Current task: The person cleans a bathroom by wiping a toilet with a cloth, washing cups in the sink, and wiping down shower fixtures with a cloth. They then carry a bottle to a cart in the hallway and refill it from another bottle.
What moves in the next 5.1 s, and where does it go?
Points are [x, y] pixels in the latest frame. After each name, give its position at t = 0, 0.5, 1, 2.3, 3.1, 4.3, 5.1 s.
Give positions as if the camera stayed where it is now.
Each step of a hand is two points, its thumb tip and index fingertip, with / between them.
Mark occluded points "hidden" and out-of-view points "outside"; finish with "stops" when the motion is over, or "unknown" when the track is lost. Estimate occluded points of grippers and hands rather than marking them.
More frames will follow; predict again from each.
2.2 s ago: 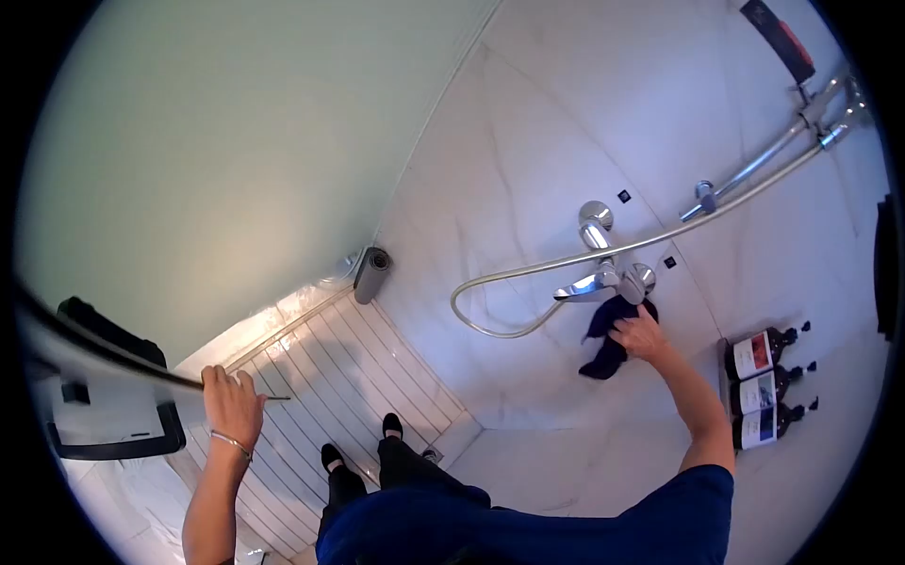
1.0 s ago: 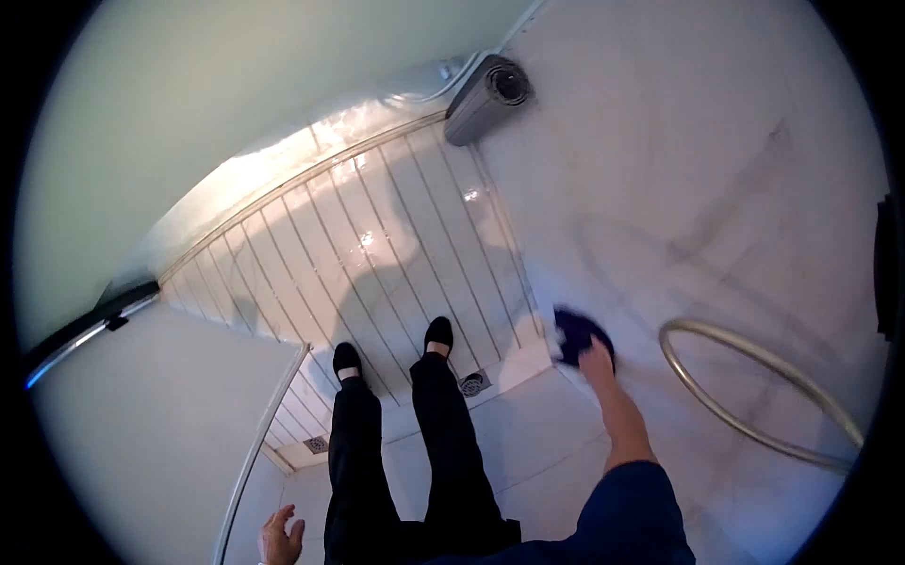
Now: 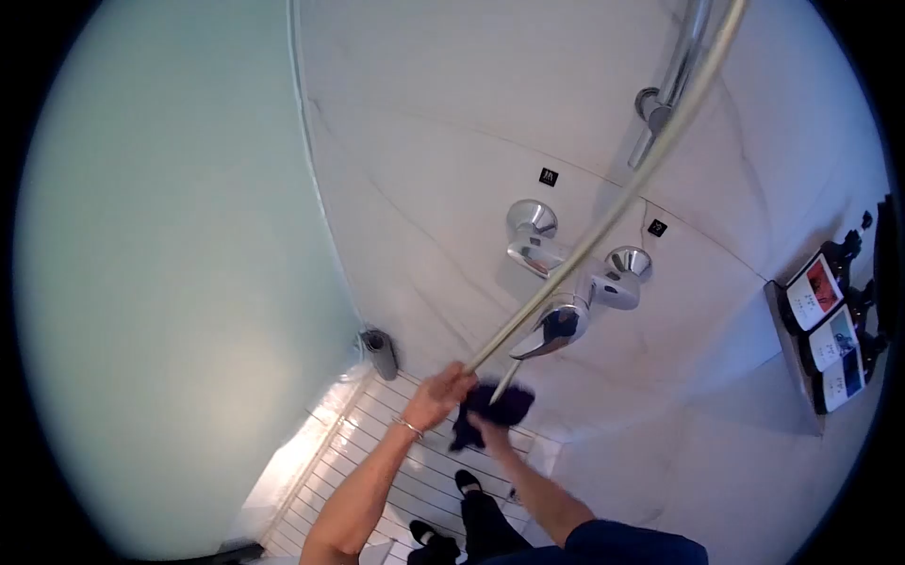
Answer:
dark purple cloth: [492, 410] [532, 478] [447, 500] [722, 466] [775, 321] [750, 529] [818, 420]
shower hose: [559, 278] [518, 276] [588, 228] [715, 86] stops
brown bottle with red label: [814, 291] [814, 291] [814, 291] [782, 343] [839, 220] hidden hidden
brown bottle with blue label: [841, 379] [841, 379] [841, 379] [841, 379] [841, 379] [804, 472] [846, 324]
left hand: [474, 379]/[469, 379] [412, 488]/[407, 496] [546, 504]/[533, 466] [778, 396]/[788, 320] [843, 265]/[826, 189] [795, 511]/[846, 432] [863, 366]/[861, 272]
right hand: [466, 415]/[469, 408] [517, 507]/[504, 480] [445, 510]/[453, 490] [726, 459]/[740, 428] [752, 344]/[769, 329] [798, 503]/[806, 463] [808, 429]/[814, 432]

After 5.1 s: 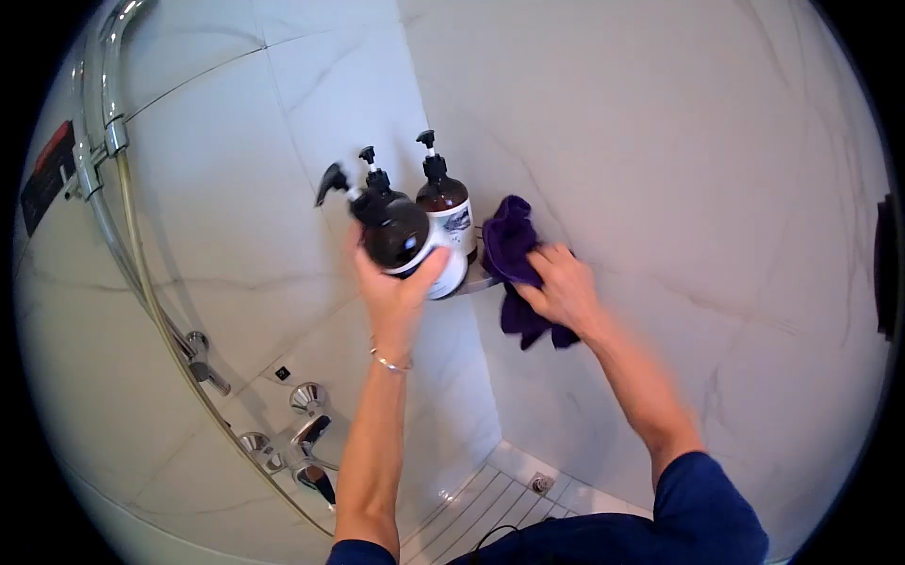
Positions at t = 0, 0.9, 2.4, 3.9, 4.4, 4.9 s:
dark purple cloth: [518, 268] [546, 396] [538, 481] hidden hidden hidden
brown bottle with blue label: [414, 247] [514, 218] [514, 218] hidden hidden hidden
black pump head with tube: [344, 189] [506, 142] [506, 142] hidden hidden hidden
left hand: [451, 249]/[377, 213] [454, 193]/[427, 170] [439, 182]/[418, 160] [311, 427]/[270, 386] unknown
right hand: [515, 287]/[530, 272] [564, 343]/[528, 340] [511, 462]/[510, 440] unknown

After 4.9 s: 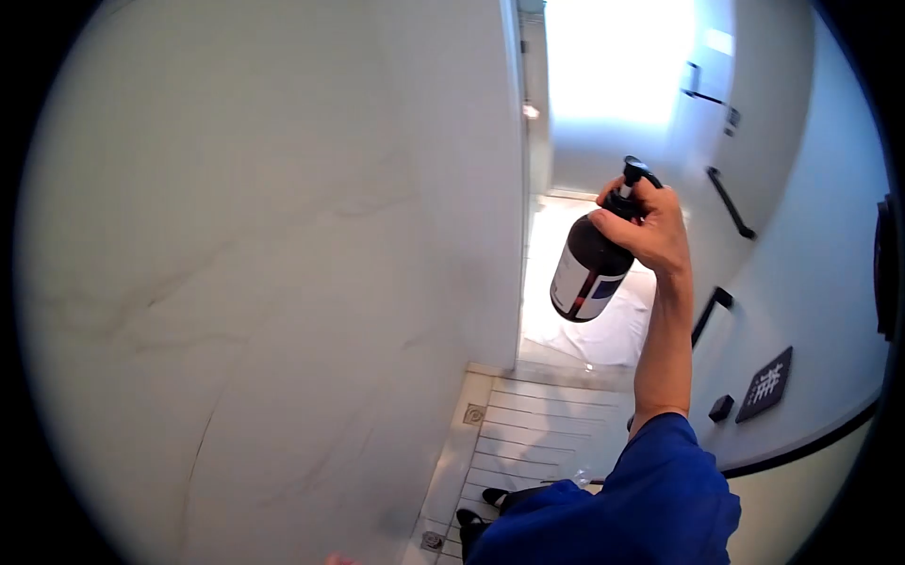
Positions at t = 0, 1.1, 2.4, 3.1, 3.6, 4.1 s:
brown bottle with blue label: hidden [611, 197] [705, 152] [774, 178] [815, 212] [859, 271]
black pump head with tube: hidden [625, 179] [714, 144] [782, 173] [823, 211] [868, 271]

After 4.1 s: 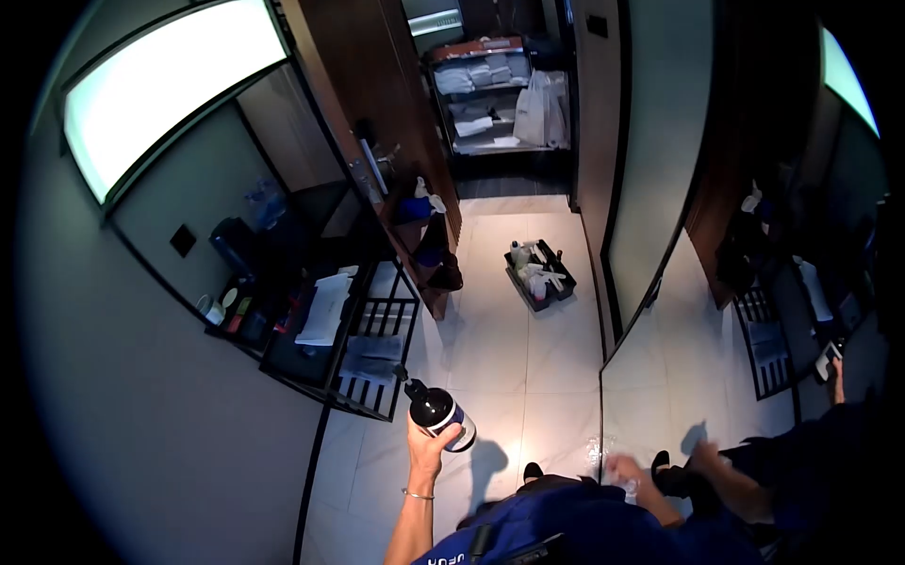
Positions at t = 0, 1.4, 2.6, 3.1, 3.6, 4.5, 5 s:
brown bottle with blue label: [443, 420] [518, 125] hidden [500, 132] [531, 178] [553, 200] [553, 200]
black pump head with tube: [407, 381] [540, 127] hidden [529, 144] [566, 197] [573, 232] [577, 251]
left hand: [459, 429]/[429, 401] [512, 123]/[516, 113] unknown
right hand: [610, 451]/[606, 453] [521, 110]/[524, 114] unknown

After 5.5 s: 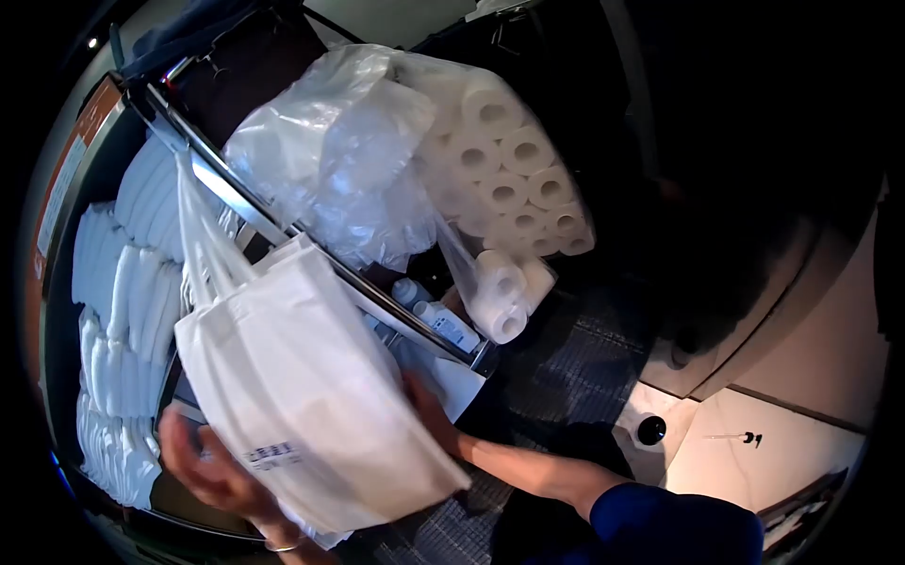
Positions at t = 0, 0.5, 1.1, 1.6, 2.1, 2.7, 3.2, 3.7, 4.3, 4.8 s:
brown bottle with blue label: [651, 431] [651, 431] [651, 431] [651, 431] [651, 431] [650, 447] [689, 470] stops
white tote bags with blue print: [318, 388] [292, 370] [293, 338] [308, 340] [357, 367] [358, 356] stops
brown bottle with blue label: hidden hidden hidden [424, 266] [710, 457] [738, 548] [736, 543] outside outside [687, 523]
black pump head with tube: hidden hidden hidden [453, 269] [735, 444] [748, 555] [758, 545] [763, 546] [754, 539] [789, 463]
left hand: [207, 429]/[168, 412] [379, 350]/[367, 358] [368, 345]/[355, 352] [375, 325]/[365, 331] [443, 299]/[429, 294] [657, 480]/[648, 436] [704, 535]/[692, 489] outside/[706, 546] outside/[711, 533] [688, 541]/[690, 503]
right hand: [393, 398]/[395, 377] [457, 280]/[455, 277] [450, 252]/[457, 236] [439, 278]/[431, 265] [721, 442]/[730, 434] [745, 551]/[752, 543] [752, 545]/[759, 536] [736, 551]/[753, 543] [732, 560]/[741, 539] [783, 472]/[786, 455]

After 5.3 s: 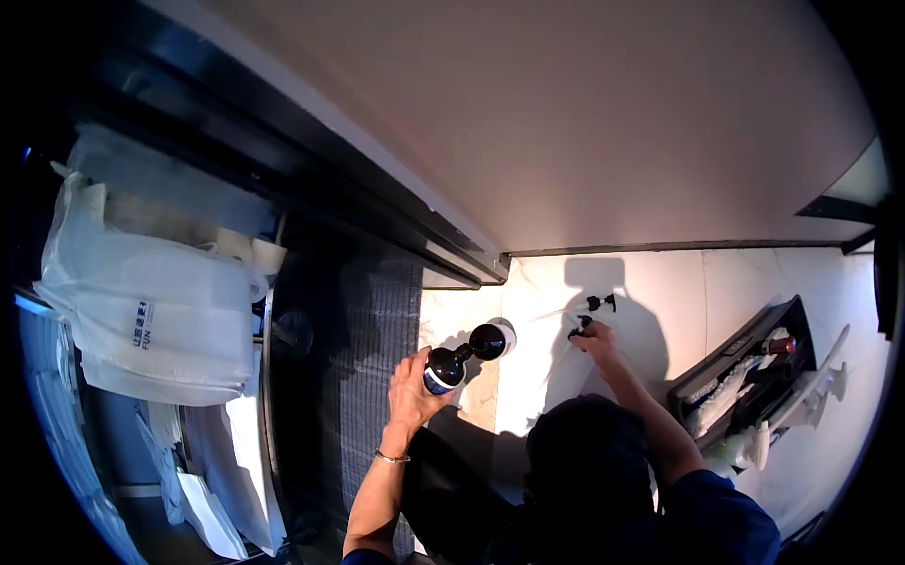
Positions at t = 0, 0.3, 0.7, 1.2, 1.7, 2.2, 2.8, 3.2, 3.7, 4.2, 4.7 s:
brown bottle with blue label: [443, 370] [444, 364] [443, 360] [441, 356] [439, 355] [442, 354] [443, 354] stops
left hand: [451, 393]/[431, 351] [443, 389]/[434, 344] [439, 383]/[436, 337] [436, 382]/[435, 333] [433, 380]/[434, 329] [435, 381]/[439, 329] [434, 382]/[440, 330] [434, 379]/[443, 329] [438, 375]/[447, 326] stops
right hand: [571, 343]/[578, 330] [583, 348]/[593, 331] [563, 411]/[563, 392] [564, 414]/[563, 399] stops

